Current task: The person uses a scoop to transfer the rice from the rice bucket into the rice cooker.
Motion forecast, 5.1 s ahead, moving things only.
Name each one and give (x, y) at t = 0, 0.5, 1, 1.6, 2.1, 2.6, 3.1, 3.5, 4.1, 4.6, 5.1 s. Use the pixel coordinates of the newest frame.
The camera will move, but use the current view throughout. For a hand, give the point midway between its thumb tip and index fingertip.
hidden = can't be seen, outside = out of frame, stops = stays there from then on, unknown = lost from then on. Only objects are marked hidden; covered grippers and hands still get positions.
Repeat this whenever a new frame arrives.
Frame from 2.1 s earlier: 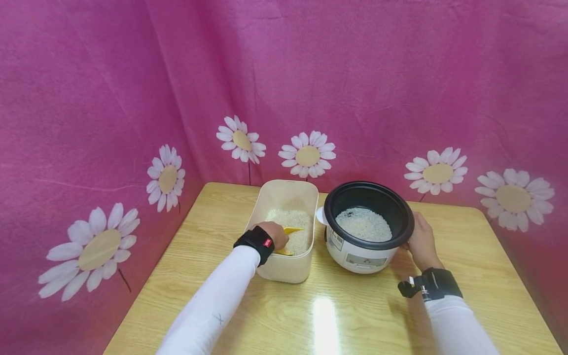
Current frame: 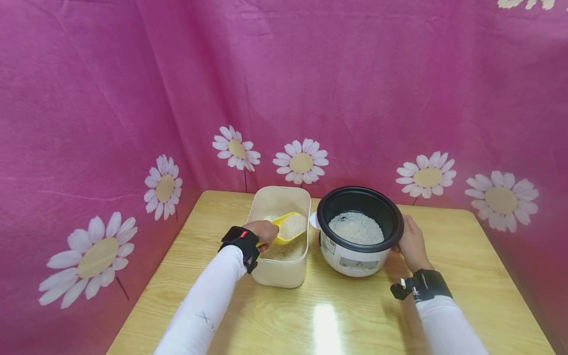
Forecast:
yellow plastic scoop: (284, 230) (284, 224) (282, 218) (281, 214) stops
left hand: (276, 236) (277, 231) (276, 229) (276, 227) stops

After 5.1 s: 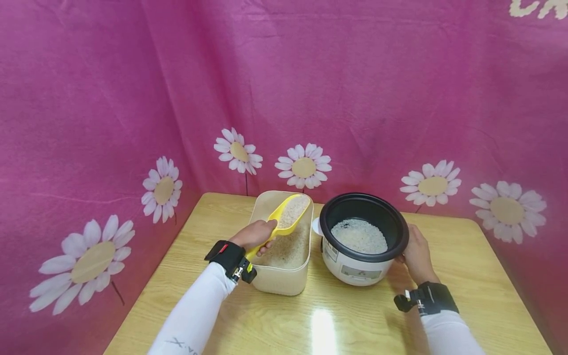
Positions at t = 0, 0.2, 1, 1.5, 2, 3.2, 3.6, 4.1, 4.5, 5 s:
yellow plastic scoop: (285, 217) (285, 217) (298, 205) (317, 202) (330, 202) (347, 207) (348, 208) (348, 208) (348, 207) (350, 204)
left hand: (279, 230) (279, 230) (291, 218) (307, 215) (320, 214) (334, 216) (334, 218) (334, 221) (334, 220) (335, 217)

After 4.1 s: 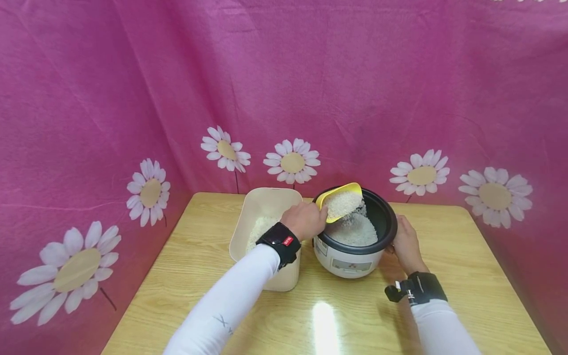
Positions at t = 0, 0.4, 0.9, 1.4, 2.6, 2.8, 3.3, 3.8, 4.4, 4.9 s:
yellow plastic scoop: (335, 203) (335, 202) (337, 198) (337, 200) (337, 195) (337, 195) (318, 190) (282, 179) (267, 194) (264, 209)
left hand: (322, 216) (322, 215) (323, 212) (324, 214) (323, 207) (321, 207) (303, 204) (272, 195) (255, 208) (255, 217)

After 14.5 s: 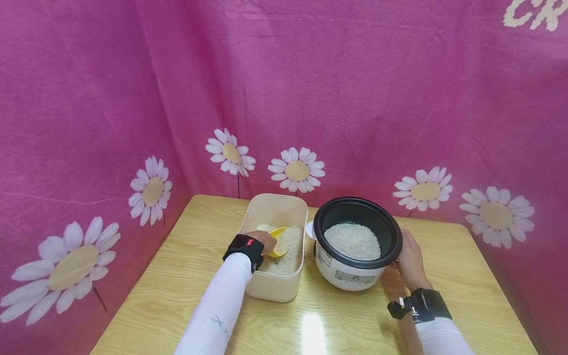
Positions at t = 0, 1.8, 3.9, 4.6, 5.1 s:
yellow plastic scoop: (277, 242) (282, 239) (277, 223) (275, 220) (274, 219)
left hand: (275, 245) (276, 240) (273, 229) (268, 232) (266, 231)

